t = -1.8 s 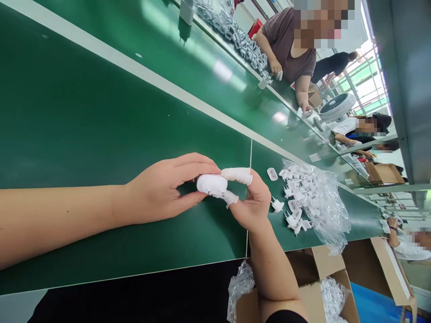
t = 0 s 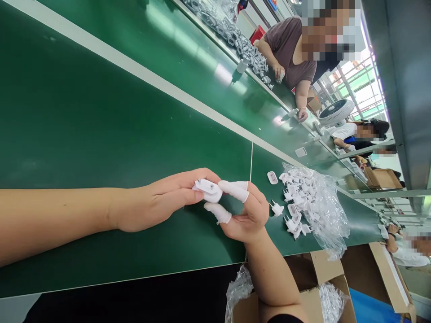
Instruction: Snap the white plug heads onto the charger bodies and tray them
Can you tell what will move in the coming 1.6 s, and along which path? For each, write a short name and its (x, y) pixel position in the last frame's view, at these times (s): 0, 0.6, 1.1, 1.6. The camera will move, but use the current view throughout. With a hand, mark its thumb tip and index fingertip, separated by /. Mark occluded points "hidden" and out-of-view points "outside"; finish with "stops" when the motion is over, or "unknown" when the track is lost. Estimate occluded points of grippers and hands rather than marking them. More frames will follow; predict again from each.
left hand: (205, 187)/(218, 195) (207, 191)/(215, 200) (215, 200)/(214, 201) (211, 196)/(213, 203)

